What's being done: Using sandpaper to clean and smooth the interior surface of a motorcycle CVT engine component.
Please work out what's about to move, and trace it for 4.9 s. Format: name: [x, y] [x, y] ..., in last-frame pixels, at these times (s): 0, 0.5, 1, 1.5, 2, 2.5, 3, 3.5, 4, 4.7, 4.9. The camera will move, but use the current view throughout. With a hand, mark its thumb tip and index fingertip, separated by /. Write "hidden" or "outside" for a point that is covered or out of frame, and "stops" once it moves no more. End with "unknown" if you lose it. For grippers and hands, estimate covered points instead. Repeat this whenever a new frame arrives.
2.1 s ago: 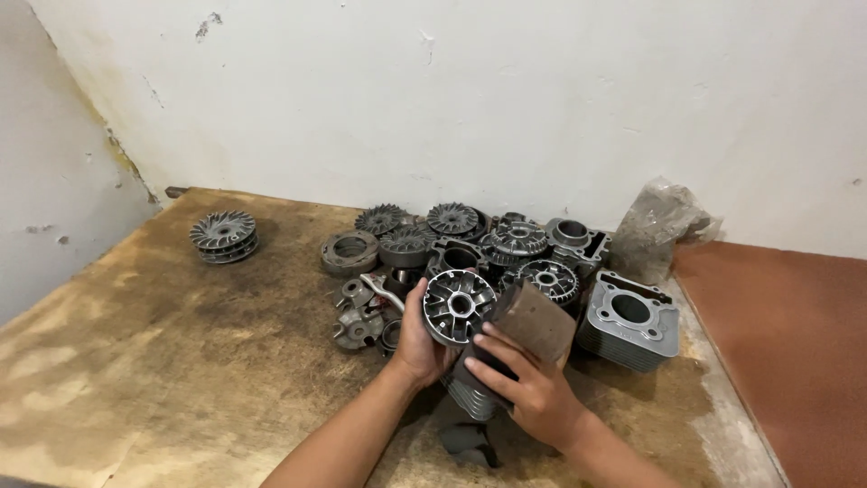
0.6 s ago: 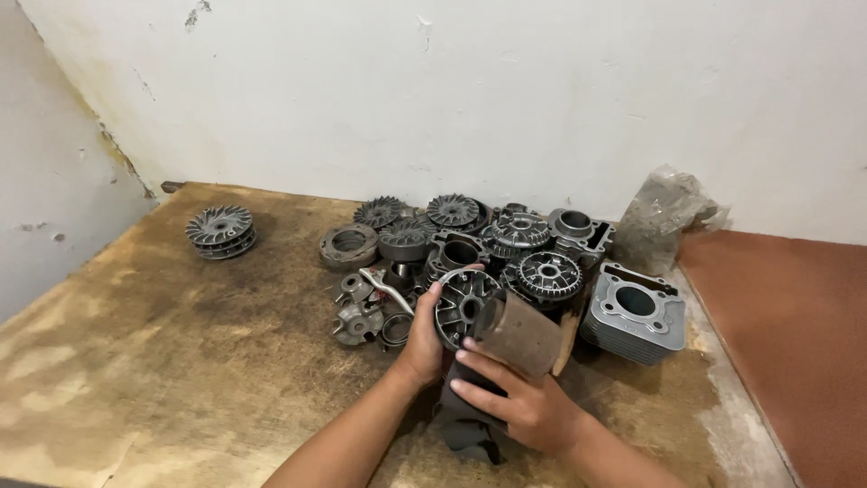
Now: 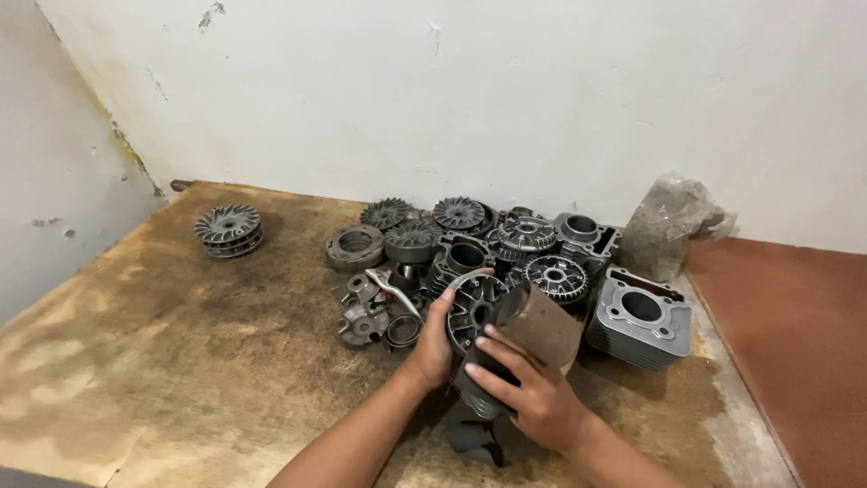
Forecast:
round metal CVT variator pulley: [480, 314] [478, 315] [481, 317] [481, 319] [484, 319] [482, 317] [487, 322] [488, 325] [487, 324] [493, 332] [495, 334]
curled brown and black sandpaper: [523, 340] [529, 333] [532, 332] [527, 339] [522, 347] [515, 344] [536, 335] [538, 336] [535, 337] [564, 319] [559, 332]
left hand: [452, 292]/[489, 272] [455, 295]/[495, 272] [461, 298]/[499, 277] [465, 304]/[503, 280] [461, 305]/[506, 281] [460, 306]/[504, 282] [466, 314]/[510, 284] [475, 319]/[517, 287] [477, 322]/[514, 286] [475, 325]/[512, 286] [488, 344]/[520, 296]
right hand: [493, 383]/[469, 369] [494, 375]/[475, 356] [500, 381]/[481, 356] [492, 388]/[475, 367] [490, 394]/[467, 379] [485, 398]/[464, 381] [493, 379]/[479, 361] [492, 383]/[478, 362] [486, 391]/[473, 370] [519, 363]/[507, 342] [502, 380]/[496, 364]

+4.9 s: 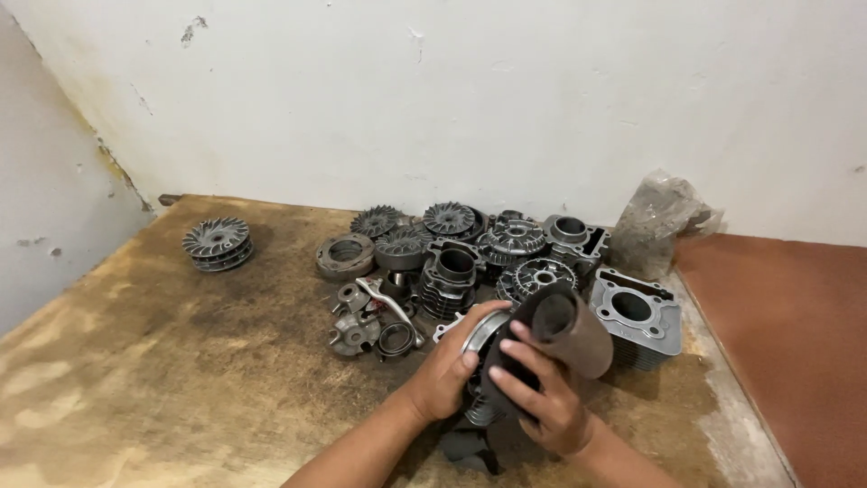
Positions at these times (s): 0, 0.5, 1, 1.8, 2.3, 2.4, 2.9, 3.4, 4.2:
round metal CVT variator pulley: [485, 344] [484, 344] [488, 352] [482, 279] [485, 275] [485, 274] [483, 261] [483, 272] [482, 271]
curled brown and black sandpaper: [550, 340] [546, 350] [559, 333] [538, 262] [541, 255] [540, 257] [532, 254] [534, 248] [537, 247]
left hand: [478, 356]/[509, 305] [476, 355]/[509, 307] [474, 354]/[505, 307] [463, 261]/[492, 238] [469, 257]/[503, 240] [471, 260]/[504, 242] [468, 249]/[497, 228] [469, 262]/[497, 249] [461, 258]/[493, 241]
right hand: [494, 391]/[488, 374] [494, 398]/[483, 378] [507, 376]/[494, 356] [497, 291]/[485, 264] [494, 292]/[483, 259] [494, 292]/[483, 263] [487, 288]/[477, 257] stops

